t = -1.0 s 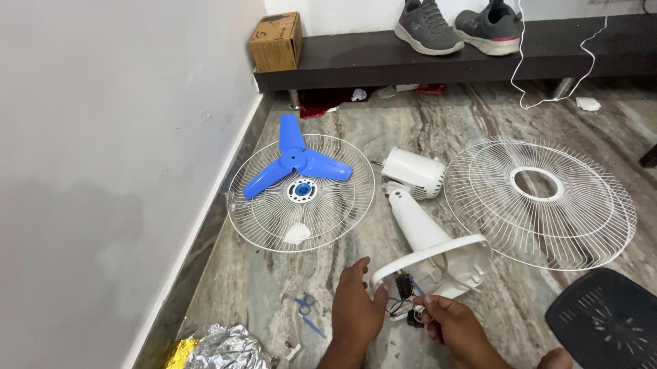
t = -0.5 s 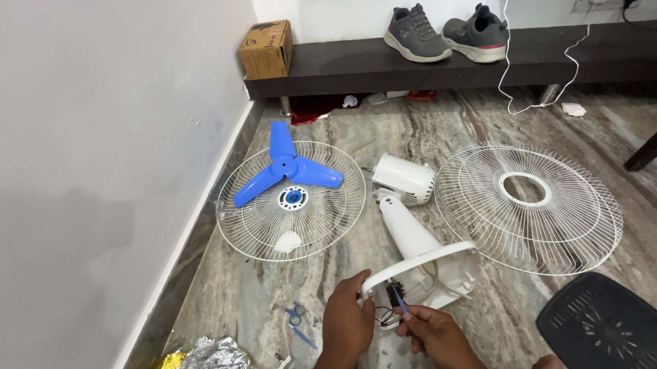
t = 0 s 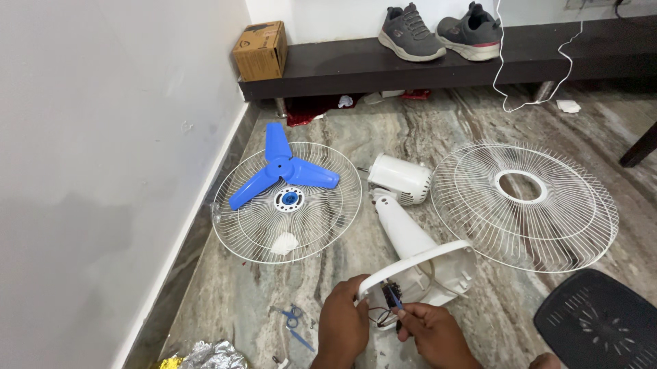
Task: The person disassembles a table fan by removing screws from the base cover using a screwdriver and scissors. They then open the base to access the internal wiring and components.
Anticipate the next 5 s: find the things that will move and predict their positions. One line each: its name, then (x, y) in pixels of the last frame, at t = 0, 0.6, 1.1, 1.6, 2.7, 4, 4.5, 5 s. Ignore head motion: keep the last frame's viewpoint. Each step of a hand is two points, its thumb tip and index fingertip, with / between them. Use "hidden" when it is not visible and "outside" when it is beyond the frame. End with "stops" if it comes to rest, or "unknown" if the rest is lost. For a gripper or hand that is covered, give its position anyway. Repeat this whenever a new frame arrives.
left hand: (365, 302)/(367, 278) (365, 305)/(369, 282) (371, 306)/(374, 282) (406, 330)/(370, 266) (418, 327)/(373, 270) (419, 329)/(372, 267) (410, 329)/(368, 269) (419, 331)/(371, 269)
right hand: (397, 314)/(391, 317) (393, 314)/(392, 325) (405, 308)/(404, 306) (404, 305)/(394, 309) (414, 306)/(397, 313) (415, 298)/(400, 310) (401, 307)/(399, 317) (412, 309)/(400, 318)

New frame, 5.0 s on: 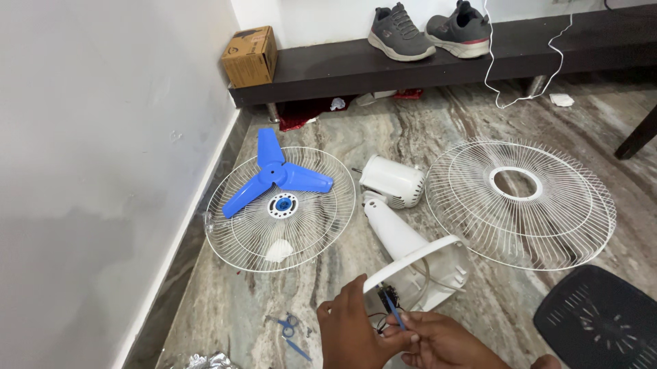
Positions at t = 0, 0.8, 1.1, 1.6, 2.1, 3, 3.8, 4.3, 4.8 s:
left hand: (412, 339)/(362, 276) (409, 336)/(358, 273) (412, 344)/(358, 274) (414, 339)/(356, 274) (412, 338)/(348, 274) (418, 339)/(363, 274) stops
right hand: (406, 314)/(394, 324) (401, 332)/(388, 326) (402, 321)/(391, 327) (401, 316)/(386, 319) (400, 315)/(391, 323) (406, 315)/(391, 319) (406, 308)/(394, 313) (400, 323)/(403, 320) (401, 311)/(392, 317)

